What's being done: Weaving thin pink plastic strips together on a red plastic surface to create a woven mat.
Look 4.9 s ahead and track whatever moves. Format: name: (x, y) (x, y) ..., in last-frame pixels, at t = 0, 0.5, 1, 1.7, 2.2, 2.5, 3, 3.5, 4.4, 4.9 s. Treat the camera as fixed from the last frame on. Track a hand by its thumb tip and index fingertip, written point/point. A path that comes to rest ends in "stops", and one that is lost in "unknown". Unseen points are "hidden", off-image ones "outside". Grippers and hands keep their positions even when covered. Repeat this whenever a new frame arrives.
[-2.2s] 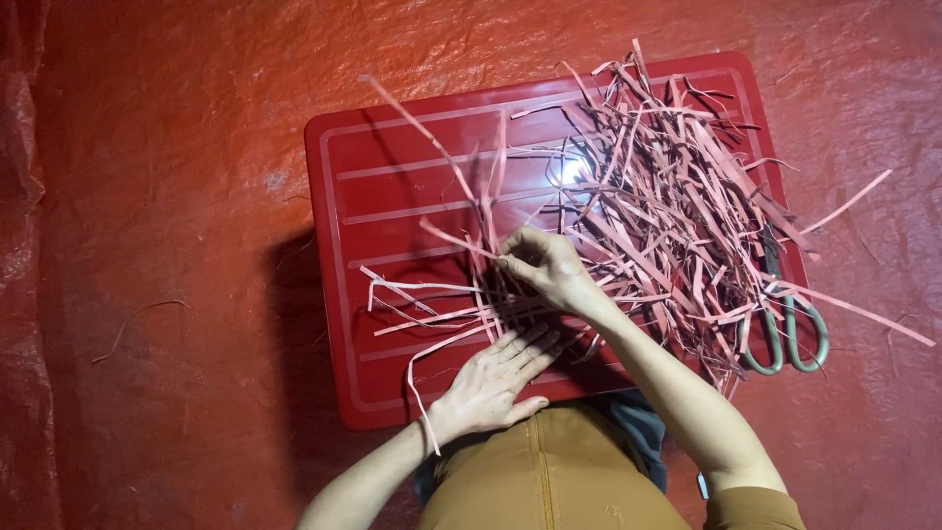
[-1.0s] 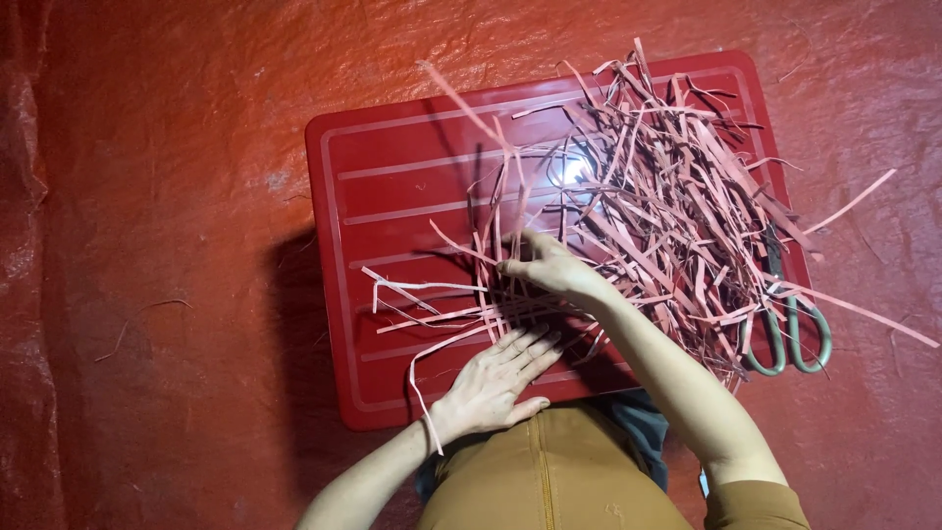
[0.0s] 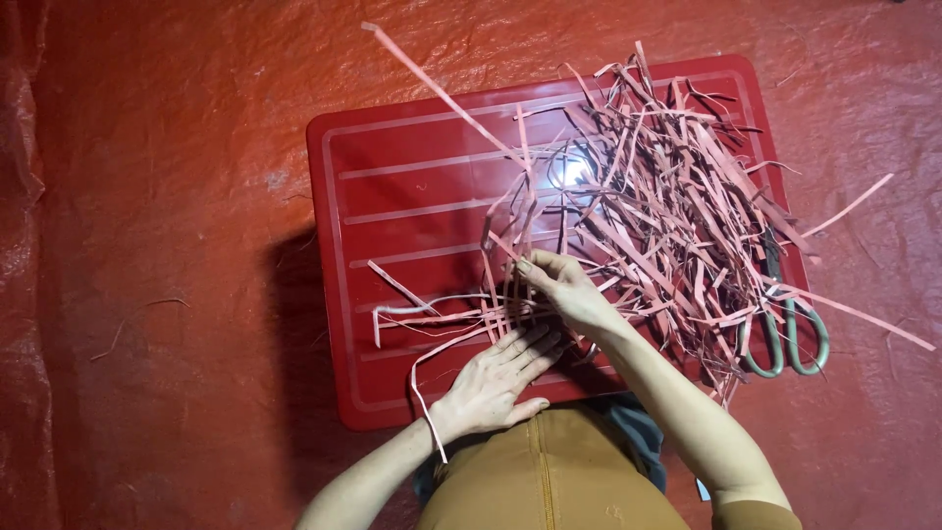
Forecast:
right hand: (523, 267)/(513, 274) (524, 255)/(510, 257) (528, 249)/(525, 247) (531, 255)/(524, 252) (499, 241)/(504, 239) (511, 239)/(516, 238) (511, 245)/(509, 232) (509, 247)/(500, 253) (509, 279)/(500, 265) (506, 255)/(500, 252)

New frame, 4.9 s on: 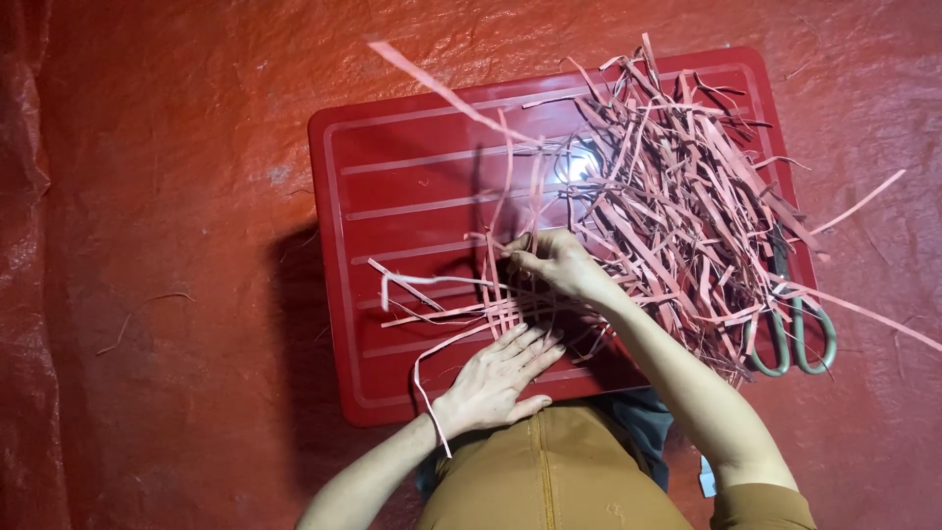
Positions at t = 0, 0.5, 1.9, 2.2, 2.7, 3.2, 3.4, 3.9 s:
thin pink plastic strip: (530, 261) (534, 265) (532, 257) (532, 255) (527, 270) (509, 274) stops
right hand: (508, 254)/(501, 250) (506, 255)/(494, 252) (508, 225)/(491, 228) (509, 238)/(492, 233) (498, 269)/(485, 264) (483, 264)/(475, 259) (483, 267)/(472, 260) (486, 262)/(480, 218)

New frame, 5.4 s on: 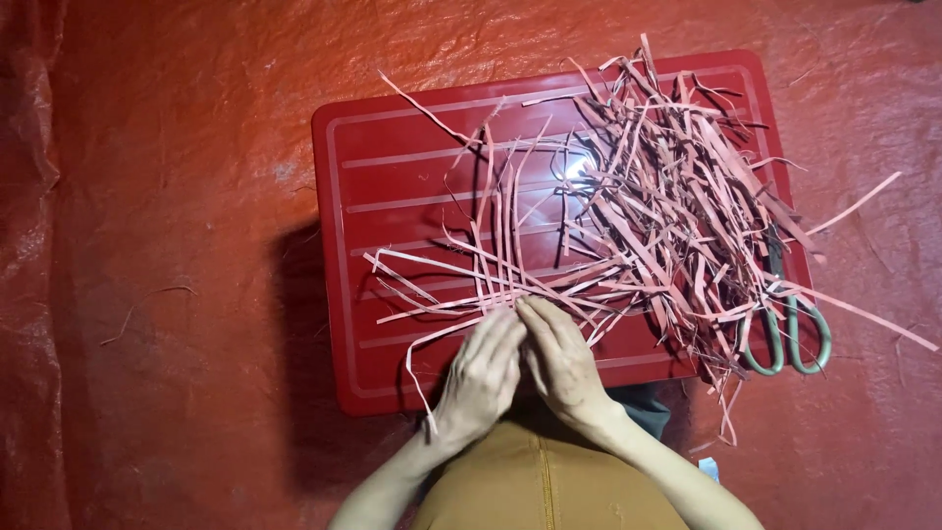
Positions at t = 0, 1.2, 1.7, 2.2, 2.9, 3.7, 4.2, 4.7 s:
left hand: (513, 357)/(517, 321) (494, 319)/(485, 290) (485, 331)/(485, 290) (475, 267)/(460, 236) (474, 252)/(454, 223) (474, 253)/(474, 246) (474, 279)/(468, 252) (471, 261)/(468, 243)
right hand: (529, 345)/(523, 303) (514, 340)/(510, 293) (495, 335)/(499, 286) (489, 338)/(503, 287) (487, 339)/(504, 284) (466, 326)/(494, 265) stops

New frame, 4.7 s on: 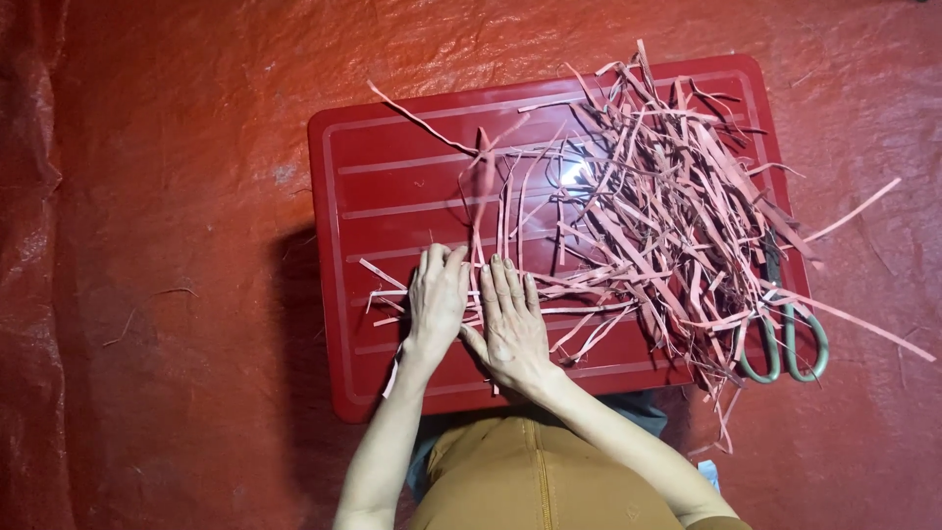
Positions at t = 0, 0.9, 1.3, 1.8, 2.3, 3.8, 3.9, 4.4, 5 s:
left hand: (465, 267)/(462, 248) (478, 306)/(472, 274) (487, 293)/(491, 262) (484, 299)/(485, 260) (493, 316)/(487, 277) (478, 319)/(490, 286) (482, 315)/(491, 285) (480, 321)/(475, 287) (486, 328)/(476, 287)
right hand: (461, 328)/(488, 267) (479, 326)/(491, 269) (476, 328)/(495, 268) (475, 325)/(498, 267) (541, 324)/(526, 265) (537, 312)/(520, 279) (538, 312)/(519, 279) (549, 317)/(537, 279) (534, 319)/(527, 273)

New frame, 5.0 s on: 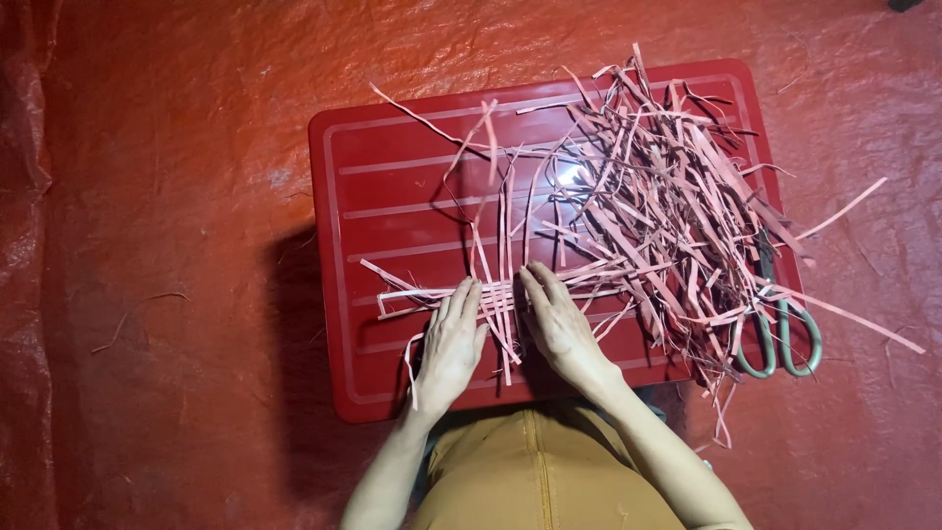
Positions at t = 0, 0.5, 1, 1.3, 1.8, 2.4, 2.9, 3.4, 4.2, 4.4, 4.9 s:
right hand: (532, 315)/(525, 269) (532, 318)/(519, 275) (533, 318)/(517, 274) (531, 319)/(515, 276) (528, 319)/(514, 278) (501, 328)/(512, 280) (502, 329)/(514, 280) (502, 329)/(510, 281) (528, 312)/(531, 271) stops

